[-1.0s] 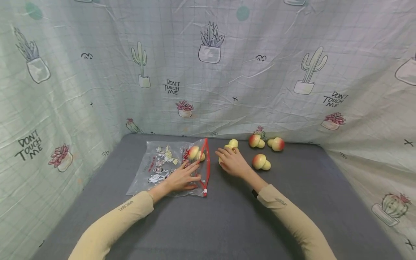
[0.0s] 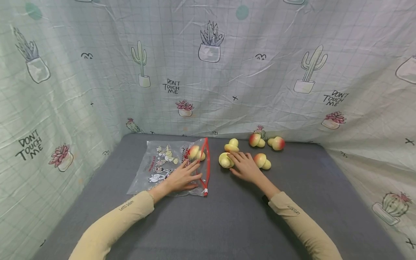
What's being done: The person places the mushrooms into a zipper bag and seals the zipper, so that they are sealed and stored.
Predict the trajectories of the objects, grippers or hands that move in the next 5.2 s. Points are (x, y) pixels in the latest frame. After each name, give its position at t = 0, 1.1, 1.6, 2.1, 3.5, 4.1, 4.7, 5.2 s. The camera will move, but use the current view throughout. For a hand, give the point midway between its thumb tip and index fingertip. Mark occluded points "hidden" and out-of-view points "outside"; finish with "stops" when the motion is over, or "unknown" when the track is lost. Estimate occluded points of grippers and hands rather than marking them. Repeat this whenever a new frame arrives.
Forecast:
yellow and red toy mushroom: (226, 160) (226, 160) (227, 159) (228, 159) (217, 160) (213, 161) (207, 160) (204, 162)
right hand: (228, 162) (225, 163) (229, 162) (231, 162) (220, 163) (215, 164) (210, 164) (208, 165)

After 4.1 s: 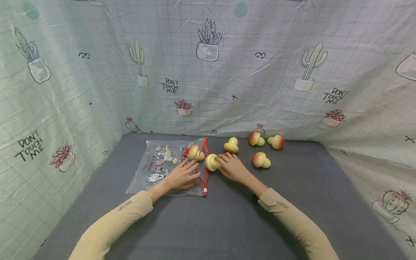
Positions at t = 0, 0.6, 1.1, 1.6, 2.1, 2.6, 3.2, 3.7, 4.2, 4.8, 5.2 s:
yellow and red toy mushroom: (213, 162) (207, 162) (204, 163) (205, 164) (204, 163) (203, 163) (205, 164) (203, 163) (198, 157) (195, 156) (195, 156)
right hand: (215, 164) (210, 164) (208, 165) (210, 166) (206, 165) (204, 165) (212, 168) (209, 172) (204, 170) (203, 166) (206, 164)

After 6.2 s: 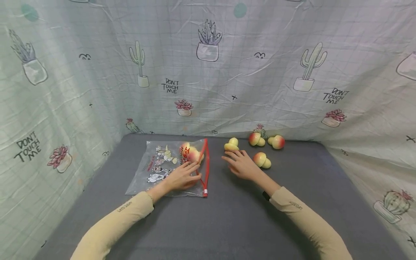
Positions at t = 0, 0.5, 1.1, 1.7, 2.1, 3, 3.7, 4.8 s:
yellow and red toy mushroom: (262, 160) (261, 160) (260, 160) (261, 161) (261, 161) (260, 163) (255, 162) (241, 163)
right hand: (224, 163) (244, 159) (261, 159) (263, 162) (262, 163) (261, 164) (256, 164) (241, 165)

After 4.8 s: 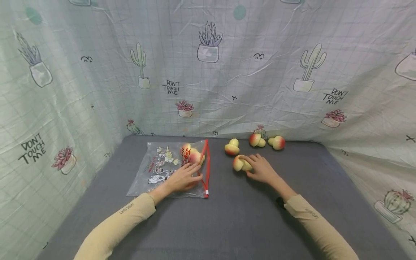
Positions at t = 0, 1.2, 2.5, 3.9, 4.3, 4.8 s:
yellow and red toy mushroom: (242, 163) (224, 163) (214, 159) (210, 158) stops
right hand: (242, 165) (225, 164) (214, 160) stops

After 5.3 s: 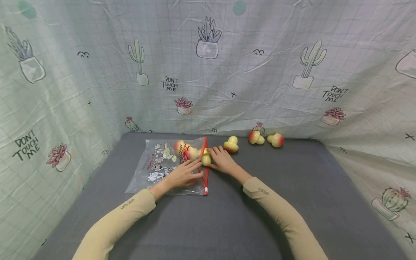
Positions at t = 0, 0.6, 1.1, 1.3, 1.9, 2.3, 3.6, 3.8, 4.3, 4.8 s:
yellow and red toy mushroom: (206, 157) (204, 156) (203, 157) (204, 157) (203, 156) (200, 154) (196, 153) stops
right hand: (206, 158) (204, 157) (209, 159) (211, 161) (211, 165) (209, 163) (207, 162) (209, 161) (218, 156) (225, 152)

